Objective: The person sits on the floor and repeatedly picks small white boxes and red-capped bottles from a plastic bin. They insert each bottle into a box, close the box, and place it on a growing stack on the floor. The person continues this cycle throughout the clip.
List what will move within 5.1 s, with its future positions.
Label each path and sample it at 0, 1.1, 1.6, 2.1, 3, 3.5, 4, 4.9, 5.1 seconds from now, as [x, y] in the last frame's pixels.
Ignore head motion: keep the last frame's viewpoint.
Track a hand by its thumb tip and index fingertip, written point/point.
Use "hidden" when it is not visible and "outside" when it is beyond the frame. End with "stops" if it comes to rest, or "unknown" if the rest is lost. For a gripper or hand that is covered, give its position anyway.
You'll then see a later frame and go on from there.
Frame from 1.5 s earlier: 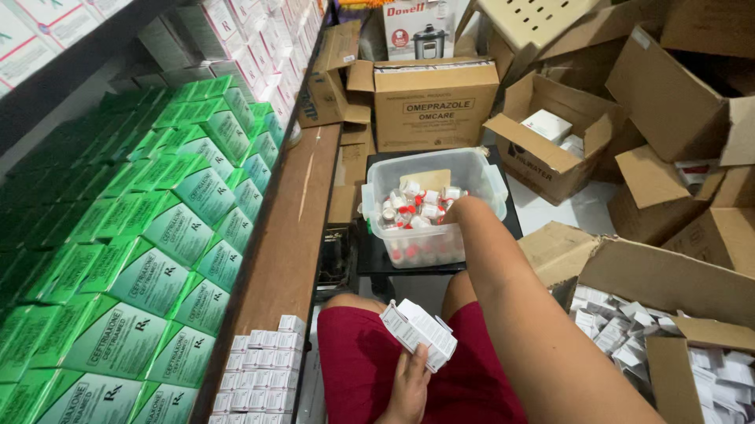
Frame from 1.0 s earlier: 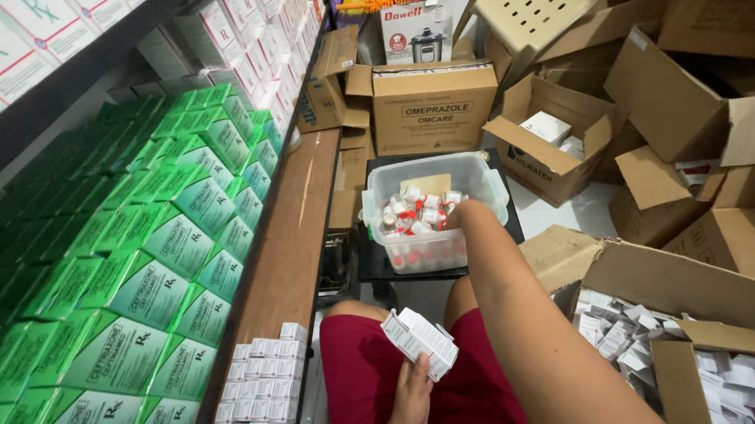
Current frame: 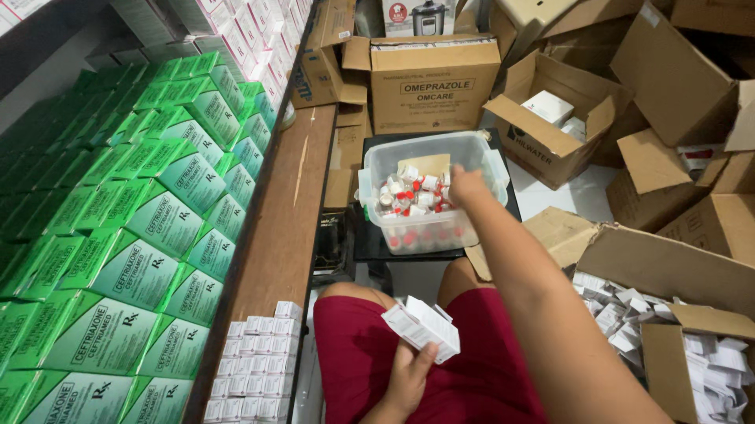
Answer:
small white medicine box: [422, 327] [467, 352] [476, 362] [487, 375] [485, 378] [490, 374] [443, 334] [428, 334] [427, 336]
red-capped glass vial: hidden [466, 311] [454, 325] [459, 307] [449, 298] [460, 297] [476, 322] [479, 340] [475, 327]
left hand: [430, 345]/[431, 322] [462, 360]/[445, 329] [457, 363]/[443, 329] [481, 381]/[471, 348] [482, 379]/[464, 349] [482, 382]/[475, 350] [444, 351]/[433, 328] [436, 345]/[430, 314] [432, 344]/[428, 316]
right hand: [450, 198]/[459, 175] [477, 331]/[464, 293] [467, 347]/[451, 312] [467, 327]/[455, 289] [459, 323]/[471, 301] [461, 320]/[485, 304] [478, 348]/[475, 287] [488, 370]/[469, 323] [478, 346]/[470, 310]

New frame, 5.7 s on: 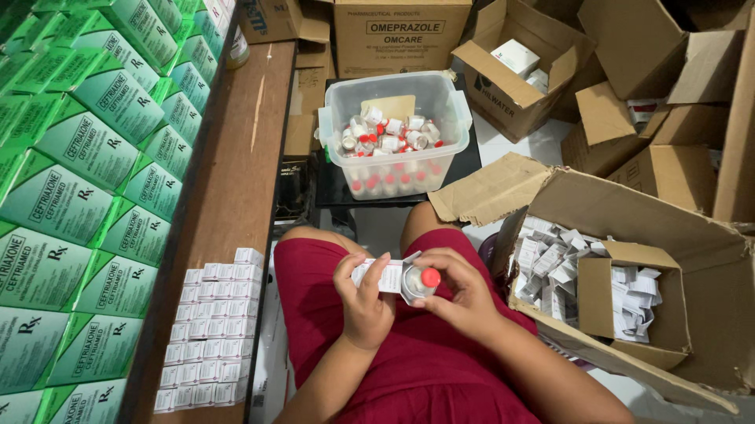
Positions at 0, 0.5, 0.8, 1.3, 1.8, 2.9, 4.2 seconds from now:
small white medicine box: [385, 277] [385, 270] [389, 270] [393, 273] [403, 276] [392, 274] outside
red-capped glass vial: [420, 280] [421, 264] [423, 263] [414, 268] [403, 274] hidden hidden
left hand: [389, 277]/[385, 256] [405, 284]/[384, 254] [402, 284]/[387, 255] [403, 288]/[392, 263] [411, 292]/[373, 274] [408, 288]/[376, 273] [211, 416]/outside
right hand: [419, 302]/[420, 261] [412, 285]/[421, 247] [414, 288]/[419, 250] [412, 293]/[411, 252] [409, 283]/[427, 244] [400, 298]/[397, 268] [421, 269]/[407, 247]

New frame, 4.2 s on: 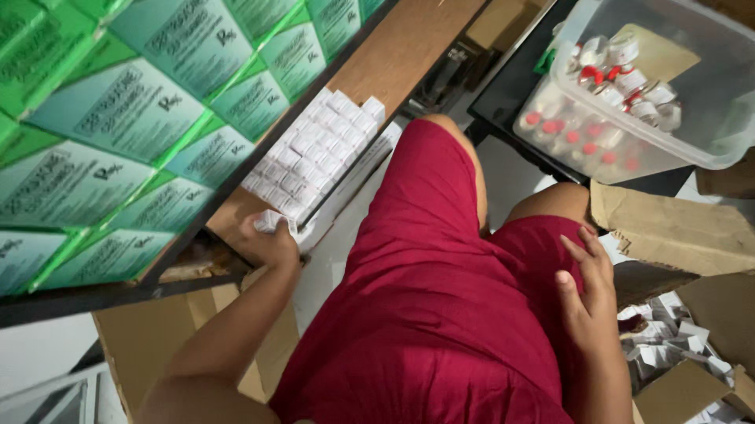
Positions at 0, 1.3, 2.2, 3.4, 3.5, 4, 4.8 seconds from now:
small white medicine box: [271, 223] hidden [353, 252] hidden hidden hidden hidden
folded white paper leaflet: hidden hidden outside [509, 185] [499, 179] [464, 180] [517, 163]
clear plastic bin of vials: [637, 92] [637, 92] [637, 92] [637, 92] [637, 92] [657, 122] [666, 142]
low black table: [566, 159] [566, 159] [566, 159] [566, 159] [568, 185] [577, 188] [579, 202]
left hand: [284, 219]/[259, 214] [328, 204]/[310, 191] [490, 249]/[498, 237] [513, 171]/[521, 170] [502, 168]/[508, 165] [465, 168]/[475, 170] [519, 151]/[528, 158]
right hand: [561, 271]/[565, 241] [739, 401]/outside outside [605, 210]/[620, 206] [608, 207]/[597, 208] [607, 200]/[597, 196] [591, 219]/[596, 222]

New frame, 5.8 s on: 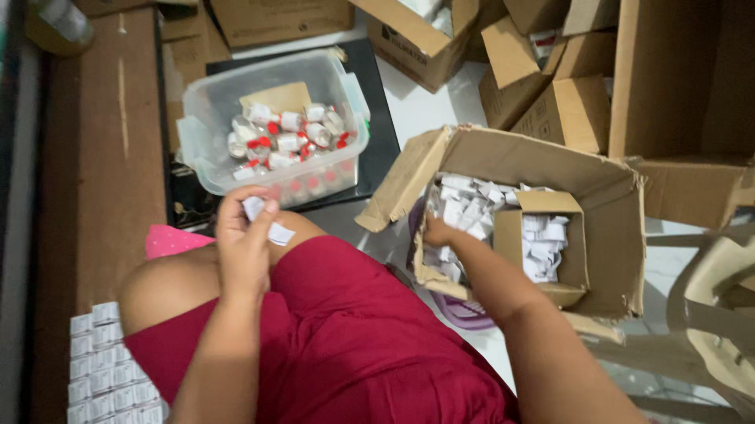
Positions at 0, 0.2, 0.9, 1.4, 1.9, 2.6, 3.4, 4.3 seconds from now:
folded white paper leaflet: [267, 220] [272, 227] [350, 250] [309, 277] [315, 277] [320, 283] hidden [229, 262]
small white medicine box: hidden hidden [378, 237] [324, 232] [316, 238] [315, 237] [322, 230] [230, 231]
left hand: [274, 204]/[263, 192] [282, 208]/[272, 201] [365, 254]/[356, 207] [292, 235]/[321, 217] [290, 237]/[322, 224] [298, 257]/[317, 227] [341, 252]/[315, 220] [256, 241]/[212, 225]
right hand: [410, 239]/[422, 203] [416, 239]/[422, 203] [390, 246]/[383, 188] [371, 282]/[366, 254] [356, 302]/[367, 257] [358, 277]/[367, 245] [372, 228]/[373, 205] [283, 180]/[278, 167]

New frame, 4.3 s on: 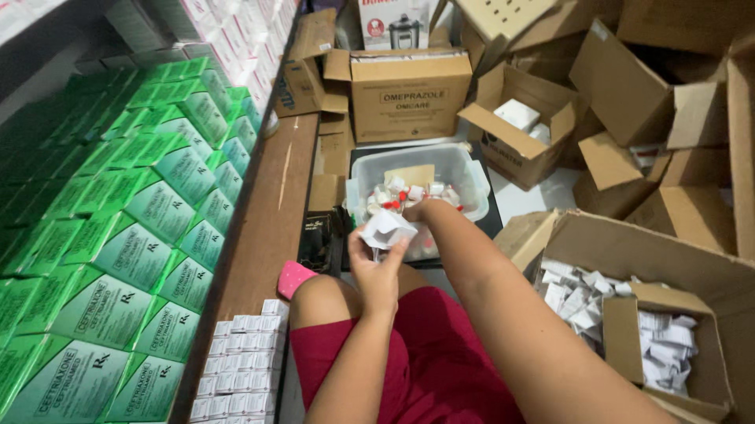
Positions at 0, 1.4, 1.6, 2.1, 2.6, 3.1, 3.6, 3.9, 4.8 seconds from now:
folded white paper leaflet: [379, 253] [379, 257] [377, 254] hidden hidden hidden hidden hidden [461, 249]
small white medicine box: [386, 231] [389, 237] [390, 234] [388, 237] [388, 243] [399, 250] [438, 264] [458, 282] [456, 260]
red-capped glass vial: hidden hidden hidden [432, 254] [420, 246] [427, 242] [443, 226] [448, 225] [471, 221]
left hand: [403, 241]/[374, 225] [402, 246]/[379, 233] [400, 244]/[376, 230] [364, 239]/[384, 219] [364, 244]/[402, 233] [375, 257]/[401, 212] [444, 282]/[446, 224] [470, 309]/[463, 254] [471, 275]/[451, 240]
right hand: [398, 227]/[394, 217] [382, 224]/[378, 219] [395, 214]/[396, 201] [442, 259]/[436, 240] [422, 258]/[420, 230] [431, 259]/[429, 240] [449, 240]/[459, 227] [453, 238]/[457, 233] [472, 230]/[484, 227]

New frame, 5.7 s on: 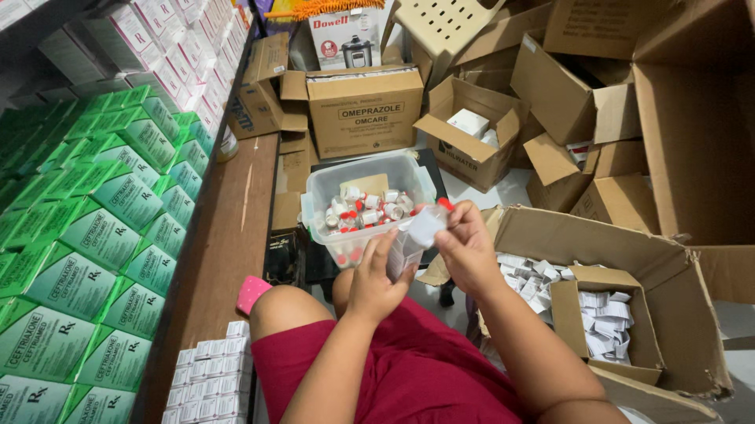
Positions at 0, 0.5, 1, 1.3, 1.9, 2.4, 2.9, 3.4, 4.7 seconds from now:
folded white paper leaflet: [426, 228] [409, 234] hidden hidden hidden hidden hidden hidden hidden
small white medicine box: [403, 253] [400, 252] [393, 248] [388, 248] [397, 244] [398, 251] [392, 244] [235, 358] outside
red-capped glass vial: [433, 219] [413, 230] [411, 232] [401, 241] [399, 240] hidden hidden hidden hidden
left hand: [415, 267]/[393, 228] [415, 267]/[384, 226] [412, 264]/[378, 235] [410, 264]/[379, 236] [405, 262]/[388, 238] [408, 266]/[377, 234] [400, 260]/[391, 235] [245, 370]/[208, 371] outside
right hand: [441, 234]/[453, 219] [414, 251]/[429, 231] [410, 257]/[404, 223] [404, 255]/[395, 235] [434, 219]/[428, 206] [416, 248]/[406, 242] [404, 261]/[400, 242] [408, 270]/[401, 252] [450, 246]/[445, 226]

